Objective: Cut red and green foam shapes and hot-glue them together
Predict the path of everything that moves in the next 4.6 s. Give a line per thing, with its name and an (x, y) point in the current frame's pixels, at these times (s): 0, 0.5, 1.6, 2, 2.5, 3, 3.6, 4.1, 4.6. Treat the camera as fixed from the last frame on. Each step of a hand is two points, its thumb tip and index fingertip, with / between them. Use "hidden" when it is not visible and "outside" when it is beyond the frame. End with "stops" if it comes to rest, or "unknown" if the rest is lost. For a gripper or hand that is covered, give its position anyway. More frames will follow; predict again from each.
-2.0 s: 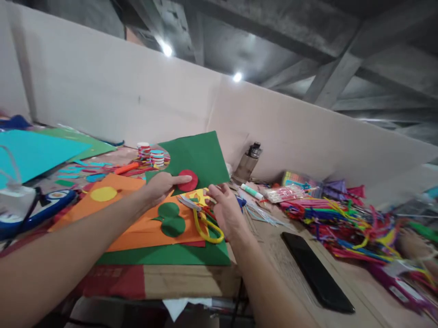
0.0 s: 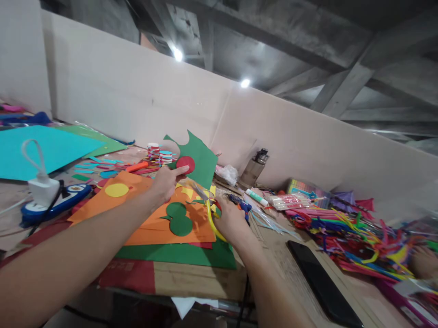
dark green foam sheet with cutouts: (196, 160) (195, 158) (202, 151) (202, 152) (202, 153) (204, 152) (205, 152) (204, 155) (214, 158)
scissors with yellow and red handles: (210, 206) (234, 192) (208, 203) (208, 202) (207, 202) (205, 203) (204, 202) (204, 199) (208, 196)
left hand: (192, 167)/(183, 167) (184, 161)/(177, 162) (190, 164)/(183, 165) (191, 164)/(183, 168) (190, 165)/(178, 169) (190, 165)/(183, 169) (192, 165)/(183, 171) (192, 167)/(185, 169) (199, 169)/(191, 172)
right hand: (217, 217)/(214, 199) (219, 196)/(221, 184) (203, 199)/(196, 207) (204, 198)/(197, 207) (205, 198)/(197, 210) (204, 199)/(195, 211) (202, 197)/(194, 209) (196, 197)/(194, 205) (199, 194)/(196, 198)

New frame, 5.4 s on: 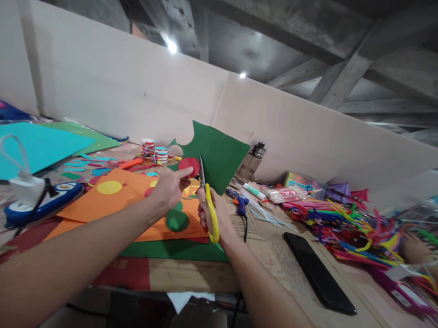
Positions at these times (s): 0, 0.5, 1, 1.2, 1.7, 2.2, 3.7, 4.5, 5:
dark green foam sheet with cutouts: (214, 155) (214, 156) (215, 156) (215, 156) (216, 156) (214, 158) (218, 163) (217, 166) (212, 170)
left hand: (197, 169)/(191, 170) (198, 169)/(191, 169) (198, 168)/(190, 168) (197, 168)/(191, 167) (196, 168)/(193, 166) (196, 168)/(184, 170) (194, 171)/(189, 167) (193, 172)/(190, 169) (185, 173)/(183, 168)

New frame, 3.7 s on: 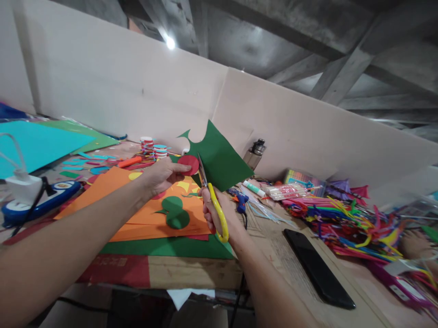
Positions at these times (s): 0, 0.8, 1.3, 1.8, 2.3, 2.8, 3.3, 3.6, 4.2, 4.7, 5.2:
dark green foam sheet with cutouts: (218, 160) (216, 163) (211, 167) (205, 170) (206, 162) (219, 174) (217, 171) (206, 171) (198, 164) (213, 174) (214, 173)
red foam circle: (188, 165) (186, 166) (181, 166) (179, 167) (185, 166) (206, 186) (206, 181) (190, 167) (178, 157) (191, 167) (191, 168)
scissors with yellow and red handles: (208, 189) (207, 190) (204, 191) (203, 192) (222, 185) (230, 182) (236, 182) (228, 179) (205, 192) (210, 188) (210, 187)
left hand: (193, 168)/(188, 164) (192, 169)/(189, 166) (184, 170)/(182, 166) (183, 171)/(180, 167) (191, 168)/(180, 166) (209, 190)/(205, 192) (213, 181)/(212, 181) (197, 166)/(194, 167) (184, 157)/(180, 158) (196, 169)/(193, 166) (196, 169)/(194, 166)
right hand: (202, 189)/(198, 194) (200, 191)/(201, 201) (197, 195)/(199, 203) (195, 196)/(199, 204) (203, 189)/(212, 182) (213, 185)/(224, 179) (214, 182)/(228, 180) (212, 183)/(219, 179) (198, 195)/(200, 202) (203, 189)/(202, 198) (203, 188)/(202, 197)

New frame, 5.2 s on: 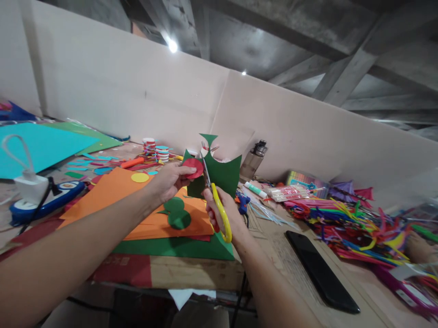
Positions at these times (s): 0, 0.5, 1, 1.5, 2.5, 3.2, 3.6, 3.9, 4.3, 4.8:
dark green foam sheet with cutouts: (216, 174) (214, 176) (210, 178) (205, 178) (198, 179) (203, 180) (213, 183) (218, 181) (217, 177) (192, 177)
red foam circle: (193, 169) (190, 167) (188, 166) (184, 167) (176, 168) (189, 174) (203, 190) (206, 189) (204, 180) (179, 157)
scissors with yellow and red handles: (211, 188) (210, 188) (209, 189) (207, 191) (204, 195) (231, 183) (223, 185) (231, 184) (232, 182) (210, 192)
right hand: (205, 189)/(204, 198) (203, 190)/(204, 200) (200, 195)/(204, 202) (197, 198)/(203, 205) (194, 199)/(198, 207) (211, 188)/(219, 178) (209, 191)/(218, 177) (214, 186)/(225, 177) (215, 183)/(224, 177) (199, 200)/(205, 203)

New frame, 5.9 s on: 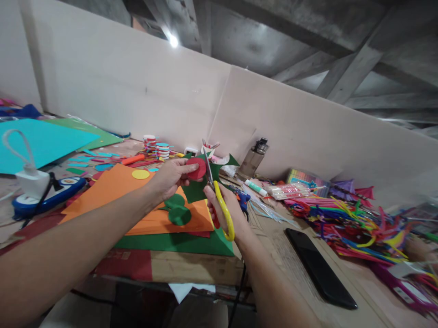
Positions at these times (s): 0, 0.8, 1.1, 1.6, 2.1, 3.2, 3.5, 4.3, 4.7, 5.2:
dark green foam sheet with cutouts: (206, 176) (203, 180) (203, 180) (205, 181) (202, 182) (199, 177) (189, 177) (168, 194) stops
red foam circle: (196, 169) (194, 168) (194, 168) (196, 170) (192, 170) (180, 176) (177, 178) (196, 193) (203, 183) (191, 168)
scissors with yellow and red handles: (214, 186) (213, 187) (213, 187) (215, 187) (212, 187) (207, 193) (206, 194) (216, 184) (229, 180) (212, 184)
left hand: (202, 166)/(201, 166) (199, 165)/(197, 167) (198, 166)/(197, 167) (201, 168)/(200, 169) (198, 170)/(196, 173) (184, 178)/(186, 178) (183, 179)/(181, 179) (202, 195)/(200, 197) (212, 183)/(208, 186) (200, 167)/(198, 166)
right hand: (205, 188)/(208, 198) (202, 192)/(209, 199) (202, 193)/(208, 199) (205, 189)/(209, 197) (201, 195)/(210, 201) (197, 202)/(210, 208) (197, 203)/(209, 210) (200, 193)/(207, 182) (210, 186)/(218, 177) (203, 193)/(206, 194)

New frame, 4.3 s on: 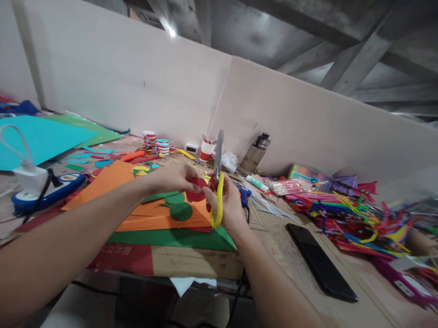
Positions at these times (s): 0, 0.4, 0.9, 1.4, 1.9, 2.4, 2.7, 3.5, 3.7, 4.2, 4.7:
red foam circle: (196, 189) (203, 179) (191, 163) (191, 164) (190, 164) (189, 163) (186, 164) (185, 164) (187, 166) (188, 167) (180, 159)
scissors with yellow and red handles: (217, 179) (230, 176) (212, 180) (211, 179) (211, 180) (210, 180) (209, 183) (209, 198) (208, 199) (206, 203) (206, 203)
left hand: (202, 191)/(201, 192) (213, 179)/(209, 182) (200, 162)/(199, 161) (200, 163)/(199, 162) (201, 162)/(200, 162) (197, 162)/(199, 161) (194, 164)/(195, 163) (191, 164)/(191, 162) (195, 165)/(192, 164) (195, 166)/(193, 166) (186, 151)/(185, 156)
right hand: (201, 188)/(208, 177) (211, 181)/(218, 173) (204, 188)/(207, 189) (203, 188)/(205, 191) (202, 189)/(205, 191) (202, 189)/(204, 191) (200, 190)/(205, 195) (202, 200)/(209, 206) (204, 207)/(211, 206) (208, 188)/(210, 184) (203, 173)/(204, 177)

